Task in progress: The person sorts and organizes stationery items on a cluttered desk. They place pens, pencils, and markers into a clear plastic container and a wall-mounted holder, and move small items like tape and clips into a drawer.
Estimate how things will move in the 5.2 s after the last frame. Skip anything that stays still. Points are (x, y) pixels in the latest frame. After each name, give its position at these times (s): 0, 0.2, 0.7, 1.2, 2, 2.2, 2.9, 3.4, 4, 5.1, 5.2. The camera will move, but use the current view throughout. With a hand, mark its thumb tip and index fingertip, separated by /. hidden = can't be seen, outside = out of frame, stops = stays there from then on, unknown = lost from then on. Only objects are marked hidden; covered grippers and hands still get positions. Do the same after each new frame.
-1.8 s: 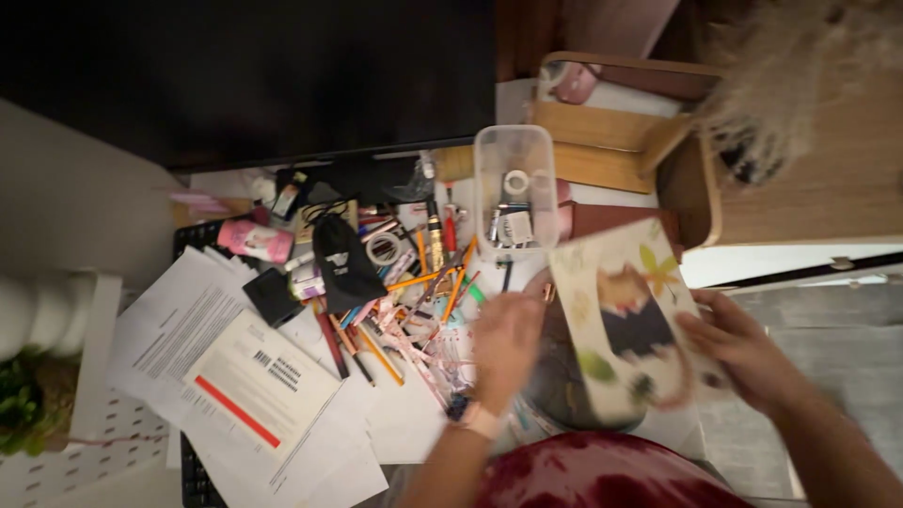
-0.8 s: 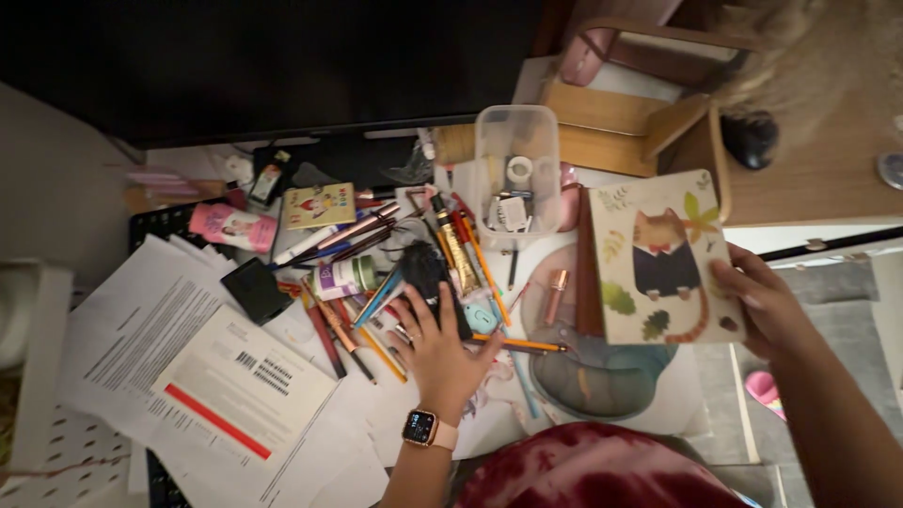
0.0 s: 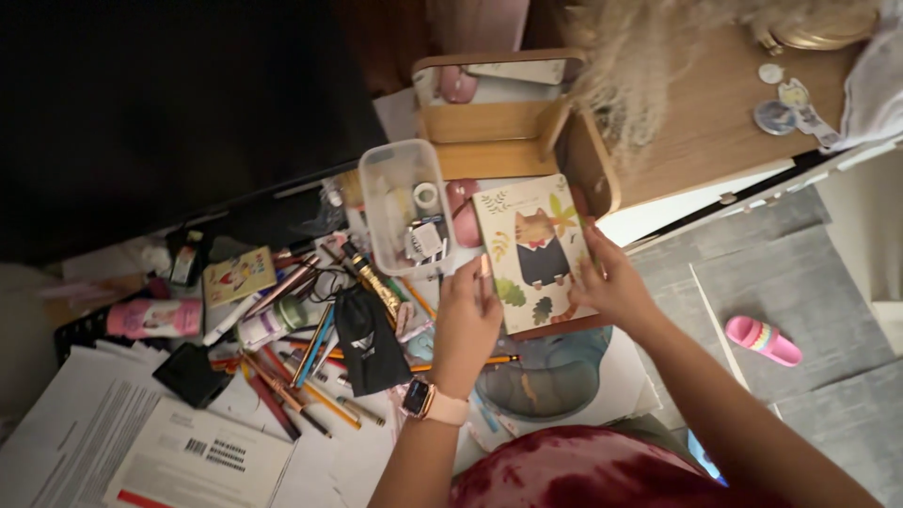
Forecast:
cat cover notebook: (536, 253) (537, 236) (551, 279) stops
clear plastic container: (408, 206) (408, 206) (408, 206) (408, 206) (408, 206) (408, 206) (408, 206) (408, 206) (408, 206) (419, 262) (414, 260)
black drawstring pouch: (370, 341) (370, 341) (370, 341) (359, 324) (341, 387) (341, 387) (310, 433) (307, 420) (270, 426) (229, 443) (229, 443)
small yellow illustrated box: (238, 275) (238, 275) (238, 275) (238, 275) (238, 275) (265, 295) (246, 254) stops
green-lidded white bottle: (272, 323) (272, 323) (272, 323) (272, 323) (272, 323) (272, 323) (272, 323) (289, 358) (266, 340) stops
small white tape roll: (425, 195) (425, 195) (425, 195) (425, 195) (425, 195) (425, 195) (425, 195) (425, 195) (425, 195) (434, 238) (432, 241)
left hand: (491, 295)/(480, 258) (538, 282)/(531, 240) (493, 308)/(495, 283) (375, 342)/(339, 327) (191, 359)/(163, 342) (288, 350)/(263, 332) (221, 388)/(213, 362) (268, 350)/(249, 337) (251, 365)/(215, 343) (362, 330)/(355, 292) (386, 323)/(377, 286)
right hand: (578, 266)/(585, 227) (561, 269)/(555, 230) (544, 298)/(517, 250) (536, 302)/(502, 267) (499, 356)/(480, 330) (371, 396)/(360, 390) (338, 378)/(300, 358) (365, 384)/(339, 361) (366, 390)/(327, 382) (460, 293)/(459, 231) (441, 290)/(443, 234)

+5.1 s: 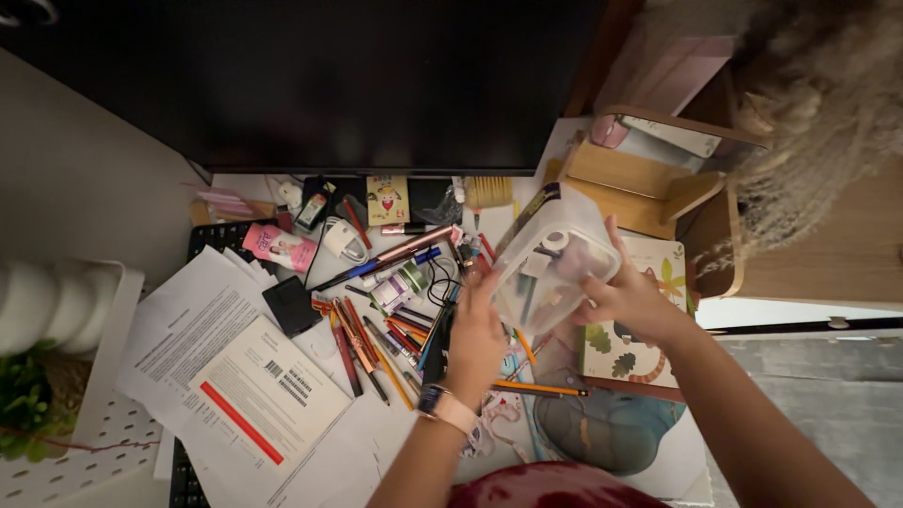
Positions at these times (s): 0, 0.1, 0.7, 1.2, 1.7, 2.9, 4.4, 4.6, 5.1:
clear plastic container: (555, 258) (552, 255) (557, 250) (554, 259) (587, 250) (558, 255) (532, 231) (535, 242) (544, 227)
left hand: (498, 307)/(503, 270) (523, 307)/(528, 269) (552, 315)/(553, 303) (547, 279)/(546, 256) (546, 335)/(568, 301) (465, 285)/(467, 265) (551, 246)/(546, 240) (563, 260)/(557, 237) (476, 276)/(472, 251)
right hand: (586, 299)/(596, 239) (575, 291)/(580, 238) (586, 294)/(622, 222) (586, 308)/(616, 233) (615, 298)/(659, 222) (589, 303)/(572, 250) (578, 312)/(578, 232) (575, 317)/(587, 237) (594, 295)/(575, 255)

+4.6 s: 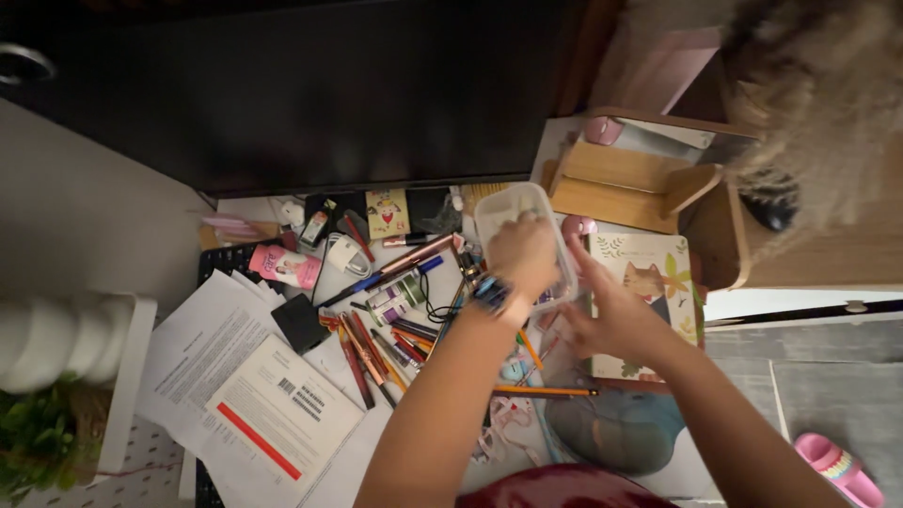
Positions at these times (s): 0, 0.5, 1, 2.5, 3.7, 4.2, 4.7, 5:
clear plastic container: (525, 246) (532, 227) (550, 211) (555, 173) (635, 210) (668, 212) (674, 198) (673, 201)
white and purple pen: hidden hidden hidden (509, 174) (594, 210) hidden hidden hidden
bunch of green, yellow and black pencils: hidden hidden hidden hidden (527, 190) (542, 191) (563, 205) (523, 189)
left hand: (554, 261)/(546, 239) (470, 284)/(465, 260) (481, 157)/(468, 175) (497, 188)/(490, 171) (519, 219)/(525, 208) (546, 213)/(531, 199) (557, 229)/(547, 218) (529, 199)/(527, 199)
right hand: (569, 314)/(574, 236) (586, 292)/(564, 255) (587, 281)/(574, 263) (591, 214)/(584, 181) (667, 221)/(673, 187) (691, 231)/(713, 177) (689, 205)/(693, 162) (694, 202)/(697, 164)

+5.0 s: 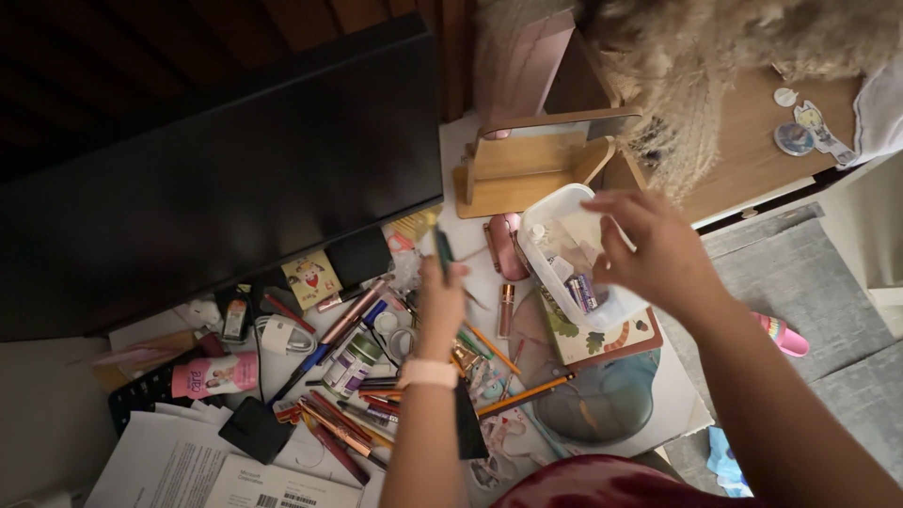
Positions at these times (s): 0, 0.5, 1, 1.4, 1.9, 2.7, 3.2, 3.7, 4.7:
clear plastic container: (581, 258) (563, 269) (555, 301) (547, 295) (555, 290) (542, 298) stops
white and purple pen: hidden (518, 265) (506, 261) (496, 258) (517, 279) hidden hidden hidden hidden
bunch of green, yellow and black pencils: (444, 257) (326, 264) (509, 280) (525, 275) (523, 268) (514, 279) stops
orange pencil and green marker bunch: (483, 343) (483, 343) (483, 343) (483, 343) (483, 343) (466, 345) (634, 260) (565, 261) (560, 282)
left hand: (453, 265)/(452, 265) (363, 270)/(343, 252) (521, 245)/(503, 217) (430, 250)/(421, 236) (413, 326)/(425, 312) (455, 330)/(462, 323) (585, 280)/(572, 238) (522, 306)/(524, 285) (359, 462)/(366, 452)
right hand: (601, 240)/(591, 204) (598, 285)/(581, 199) (587, 325)/(559, 229) (589, 325)/(564, 226) (587, 297)/(570, 220) (585, 267)/(571, 236) (605, 284)/(591, 247) (568, 280)/(573, 262) (548, 270)/(560, 232)

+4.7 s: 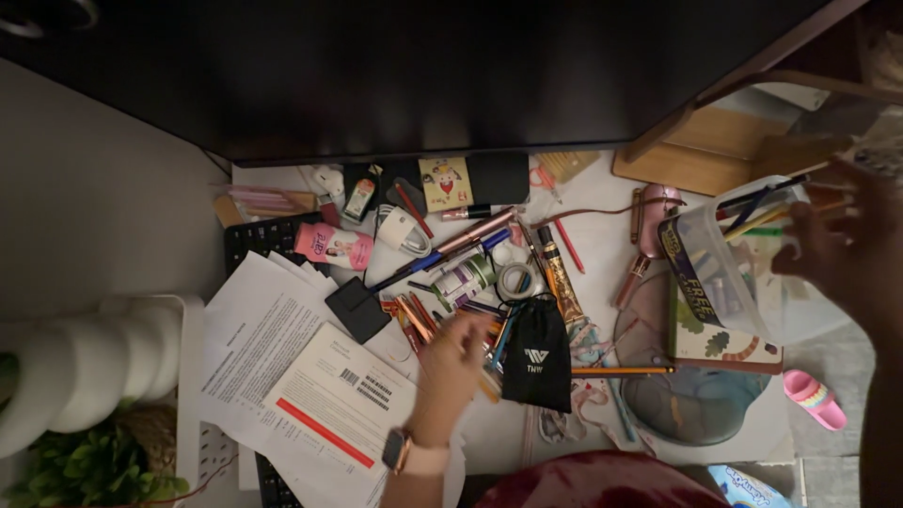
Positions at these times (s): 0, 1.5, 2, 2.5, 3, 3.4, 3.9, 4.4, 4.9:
black drawstring pouch: (536, 356) (464, 270) (577, 231) stops
white cartoon sticker: (555, 425) (555, 425) (555, 425) (555, 425) (555, 425) (589, 382) (589, 377) (594, 380) (603, 315)
pink patterned ribbon: (590, 388) (590, 388) (590, 388) (590, 388) (594, 370) (608, 319) (595, 317) (610, 317) (602, 333)
long orange pencil: (621, 371) (621, 371) (604, 368) (613, 367) (618, 344) (623, 325) (628, 300) (647, 314) (646, 328)
left hand: (481, 325)/(487, 318) (484, 299)/(468, 269) (548, 343)/(560, 329) (527, 328)/(538, 315) (537, 346)/(540, 343) (579, 415)/(588, 409) (577, 410)/(584, 404) (577, 409)/(581, 402) (598, 276)/(578, 273)
right hand: (793, 212)/(838, 169) (658, 366)/(638, 339) (602, 379)/(583, 336) (655, 354)/(639, 303) (618, 370)/(595, 351) (648, 296)/(642, 266) (647, 329)/(634, 289) (646, 338)/(629, 302) (626, 328)/(606, 306)

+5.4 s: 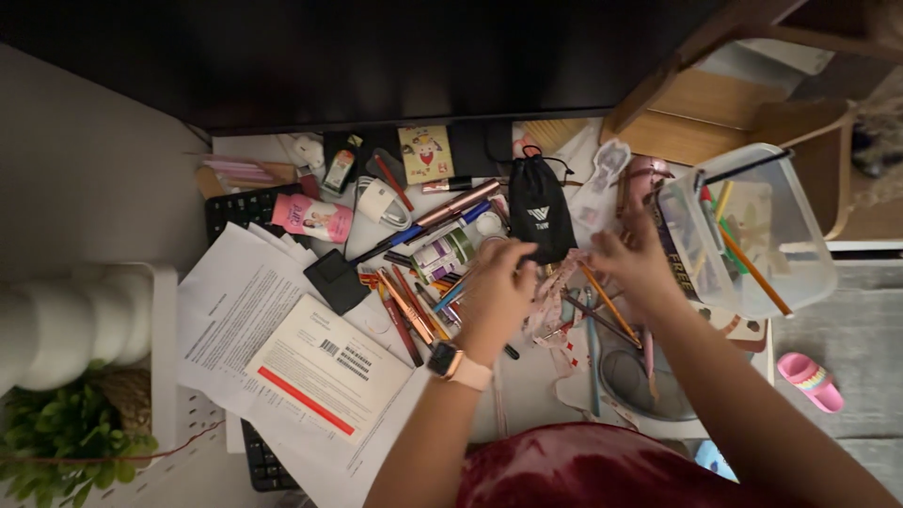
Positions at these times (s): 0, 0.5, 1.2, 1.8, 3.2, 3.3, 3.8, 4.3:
clear plastic container: (748, 233) (748, 233) (748, 233) (789, 214) (794, 155) stops
black drawstring pouch: (539, 210) (553, 199) (542, 190) (542, 190) (542, 190) (542, 190) (542, 190) hidden
green-lidded white bottle: (443, 255) (480, 281) (465, 269) stops
white cartoon sticker: (604, 181) (606, 150) (606, 150) (606, 150) (606, 150) (606, 150) (606, 150) hidden
thick rose gold pen: (457, 203) (457, 203) (468, 189) (816, 172) hidden hidden (721, 161) (721, 161)
left hand: (530, 264)/(531, 245) (471, 265)/(465, 246) (448, 202)/(451, 178) (667, 236)/(668, 190) unknown
right hand: (597, 244)/(629, 197) (535, 276)/(525, 232) (573, 278)/(559, 238) (867, 175)/(898, 138) unknown

